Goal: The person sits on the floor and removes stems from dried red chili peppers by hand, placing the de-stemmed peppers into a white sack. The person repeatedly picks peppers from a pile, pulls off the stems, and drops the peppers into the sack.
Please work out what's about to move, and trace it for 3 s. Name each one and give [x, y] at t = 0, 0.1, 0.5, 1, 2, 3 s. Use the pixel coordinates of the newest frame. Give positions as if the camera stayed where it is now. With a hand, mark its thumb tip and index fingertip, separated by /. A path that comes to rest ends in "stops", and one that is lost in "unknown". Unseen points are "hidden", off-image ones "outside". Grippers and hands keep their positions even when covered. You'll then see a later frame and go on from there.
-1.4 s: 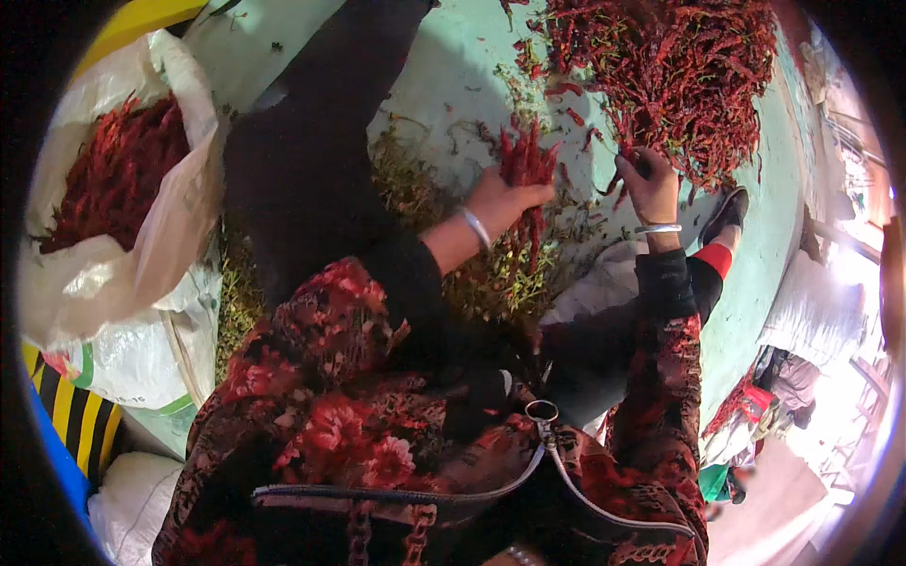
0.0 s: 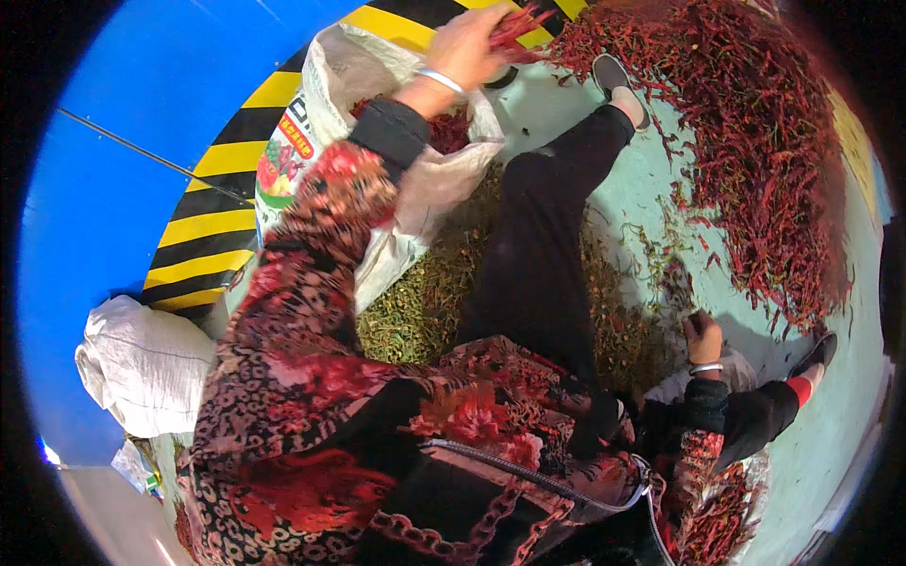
bunch of dried red chili peppers: [512, 31] [444, 100] hidden hidden hidden hidden
left hand: [507, 56]/[504, 23] [442, 102]/[447, 78] [651, 157]/[723, 83] unknown
right hand: [686, 320]/[694, 322] [684, 322]/[692, 323] [673, 342]/[685, 328] [661, 355]/[667, 347] [654, 374]/[656, 376] [667, 350]/[674, 342]

